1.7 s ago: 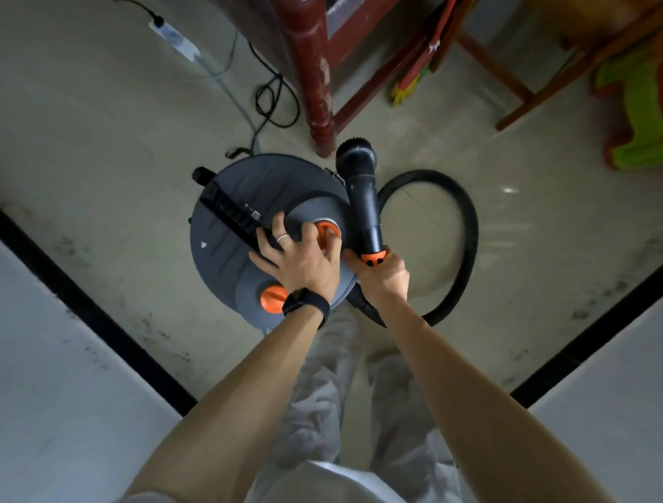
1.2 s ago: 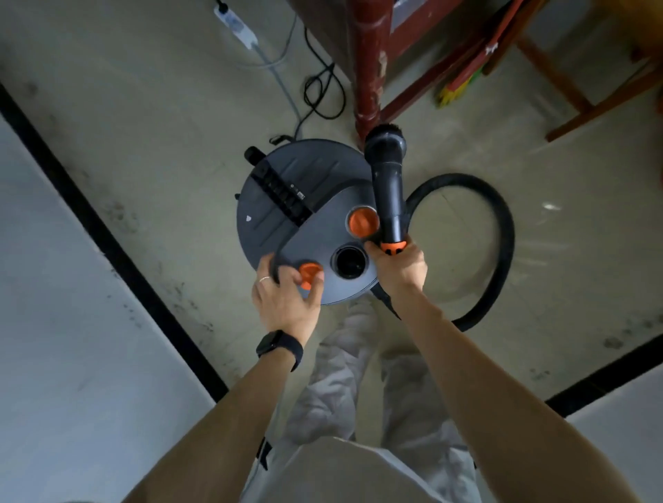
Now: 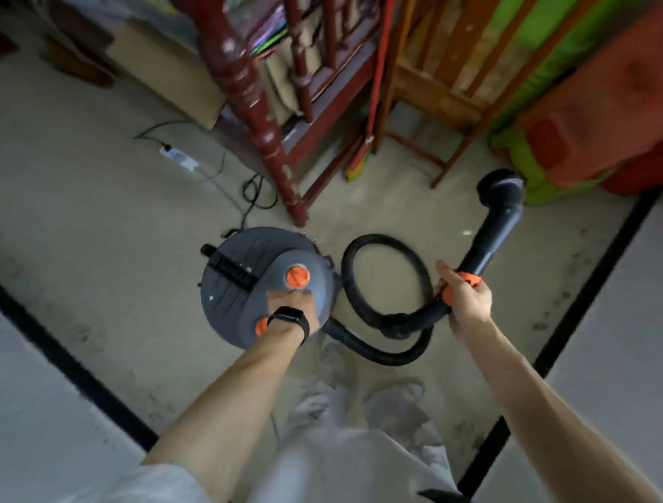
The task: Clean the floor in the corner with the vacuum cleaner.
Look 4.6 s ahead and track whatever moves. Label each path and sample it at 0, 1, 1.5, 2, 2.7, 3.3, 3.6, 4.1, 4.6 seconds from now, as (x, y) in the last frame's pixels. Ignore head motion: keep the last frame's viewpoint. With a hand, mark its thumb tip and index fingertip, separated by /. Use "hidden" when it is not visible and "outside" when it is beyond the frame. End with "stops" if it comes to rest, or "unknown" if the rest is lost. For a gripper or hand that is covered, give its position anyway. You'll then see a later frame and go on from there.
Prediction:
black vacuum hose with orange collar and brush nozzle: (435, 308) outside outside outside (601, 245) (533, 233) (535, 232) (534, 228) (557, 226)
left hand: (309, 310)/(303, 304) outside outside outside (586, 246)/(584, 241) (521, 232)/(519, 228) (521, 231)/(519, 228) (521, 228)/(517, 226) (544, 229)/(541, 226)
right hand: (435, 265)/(449, 283) outside outside outside (623, 241)/(610, 245) (552, 230)/(547, 234) (554, 228)/(550, 233) (553, 222)/(549, 228) (574, 218)/(568, 220)

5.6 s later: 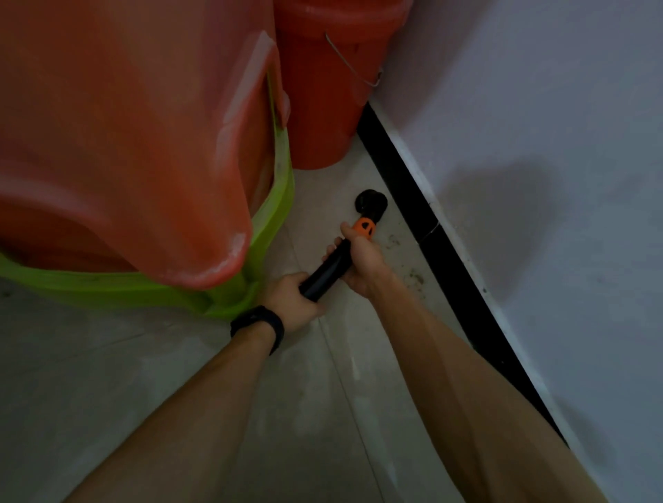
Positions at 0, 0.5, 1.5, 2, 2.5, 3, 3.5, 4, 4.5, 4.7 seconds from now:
black vacuum hose with orange collar and brush nozzle: (331, 269) (350, 299) (342, 282) (291, 345) (326, 329) (353, 317) (341, 283) (349, 302) (354, 316) (359, 308)
left hand: (325, 306)/(318, 297) (348, 337)/(343, 329) (323, 316)/(311, 310) (263, 383)/(255, 367) (298, 357)/(296, 354) (330, 343)/(332, 338) (341, 325)/(338, 321) (346, 346)/(345, 343) (345, 363)/(342, 358) (342, 351)/(338, 342)
right hand: (337, 228)/(337, 238) (363, 259)/(364, 268) (351, 241)/(353, 248) (305, 304)/(314, 309) (336, 286)/(337, 299) (363, 276)/(367, 288) (348, 243)/(348, 248) (362, 260)/(361, 269) (369, 279)/(370, 281) (368, 273)/(372, 276)

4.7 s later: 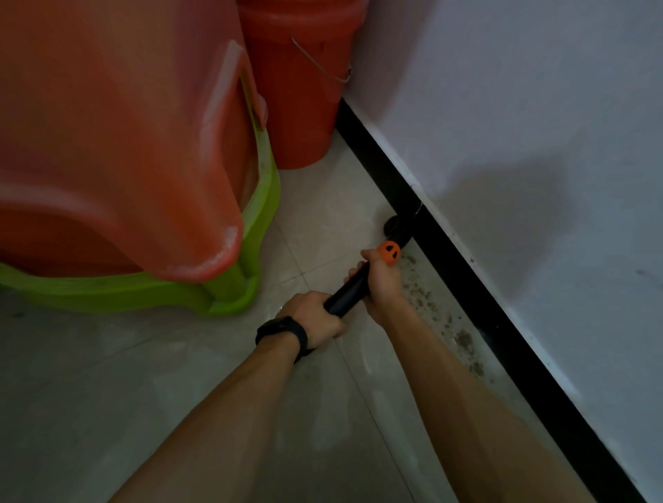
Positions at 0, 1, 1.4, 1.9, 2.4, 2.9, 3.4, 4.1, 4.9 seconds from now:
black vacuum hose with orange collar and brush nozzle: (353, 289) (298, 387) (322, 354) (352, 331) (364, 312) (294, 339) (359, 321) (341, 279) (287, 320)
left hand: (341, 330)/(337, 322) (276, 421)/(268, 406) (302, 383)/(295, 370) (326, 354)/(329, 327) (341, 341)/(336, 322) (265, 372)/(264, 349) (330, 349)/(331, 322) (341, 319)/(336, 305) (257, 354)/(256, 341)
right hand: (358, 256)/(362, 259) (317, 345)/(325, 350) (336, 316)/(343, 319) (367, 294)/(372, 301) (373, 269)/(373, 276) (315, 293)/(319, 304) (373, 282)/(378, 289) (353, 237)/(356, 245) (303, 283)/(308, 289)

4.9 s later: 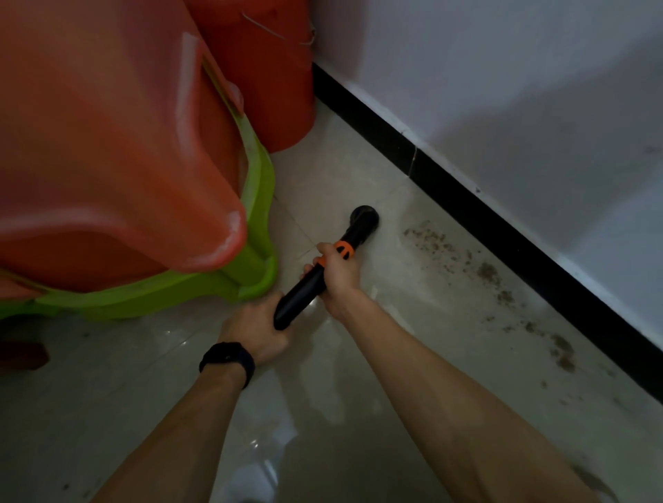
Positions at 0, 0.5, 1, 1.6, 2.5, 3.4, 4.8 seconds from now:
black vacuum hose with orange collar and brush nozzle: (308, 288) (331, 326) (364, 308) (386, 274) (347, 363) (369, 407) (371, 332)
left hand: (288, 324)/(284, 312) (309, 359)/(302, 340) (341, 337)/(337, 316) (368, 307)/(363, 294) (321, 392)/(317, 369) (338, 435)/(335, 410) (348, 360)/(339, 340)
right hand: (315, 251)/(320, 256) (346, 286)/(351, 291) (379, 268)/(385, 274) (397, 228)/(395, 234) (367, 319)/(377, 324) (399, 366)/(407, 373) (383, 293)/(392, 294)

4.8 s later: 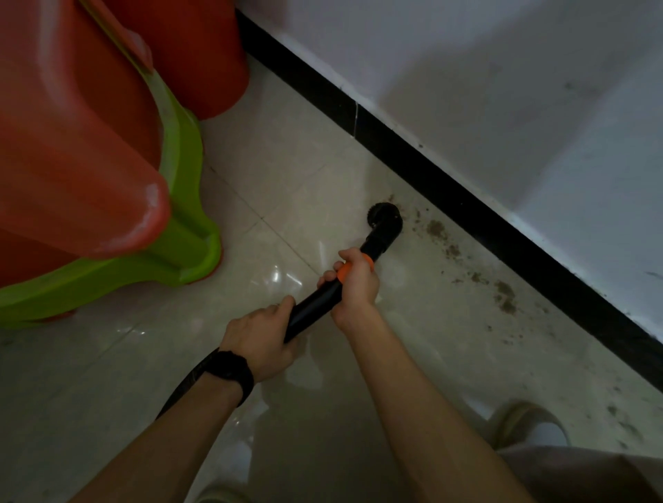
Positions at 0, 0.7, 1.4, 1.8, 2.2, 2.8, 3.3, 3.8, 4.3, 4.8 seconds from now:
black vacuum hose with orange collar and brush nozzle: (322, 300) (345, 263) (322, 243) (345, 255) (301, 306) (334, 303) (361, 286) (346, 262) (330, 254) (326, 329)
left hand: (301, 330)/(290, 311) (323, 294)/(317, 279) (326, 284)/(326, 268) (322, 292)/(322, 278) (288, 330)/(264, 322) (319, 327)/(299, 317) (345, 307)/(330, 294) (332, 284)/(319, 277) (318, 279)/(306, 277) (312, 355)/(294, 337)
right hand: (331, 259)/(340, 259) (353, 219)/(362, 224) (332, 186)/(342, 206) (355, 215)/(360, 215) (320, 265)/(328, 268) (349, 262)/(355, 264) (376, 245)/(383, 246) (360, 222)/(366, 223) (342, 211)/(348, 214) (348, 290)/(356, 290)

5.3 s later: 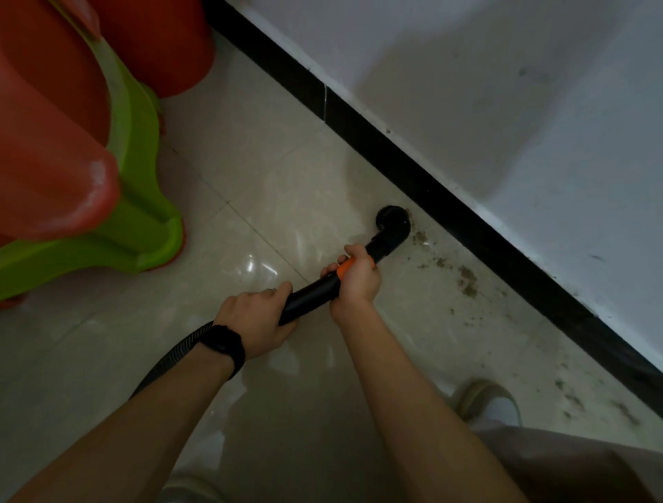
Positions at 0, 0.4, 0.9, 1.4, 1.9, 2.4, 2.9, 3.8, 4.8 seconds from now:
black vacuum hose with orange collar and brush nozzle: (318, 294) (338, 286) (327, 257) (297, 316) (330, 331) (331, 320) (355, 298) (334, 327) (356, 352)
left hand: (300, 311)/(288, 293) (318, 304)/(307, 284) (309, 285)/(299, 280) (276, 343)/(262, 334) (309, 351)/(299, 333) (308, 340)/(298, 321) (332, 318)/(323, 302) (313, 351)/(301, 337) (329, 368)/(323, 347)
right hand: (337, 252)/(343, 253) (356, 247)/(362, 249) (343, 208)/(344, 209) (326, 273)/(333, 276) (358, 292)/(367, 294) (356, 279)/(364, 281) (377, 258)/(383, 259) (371, 291)/(375, 294) (393, 320)/(399, 328)

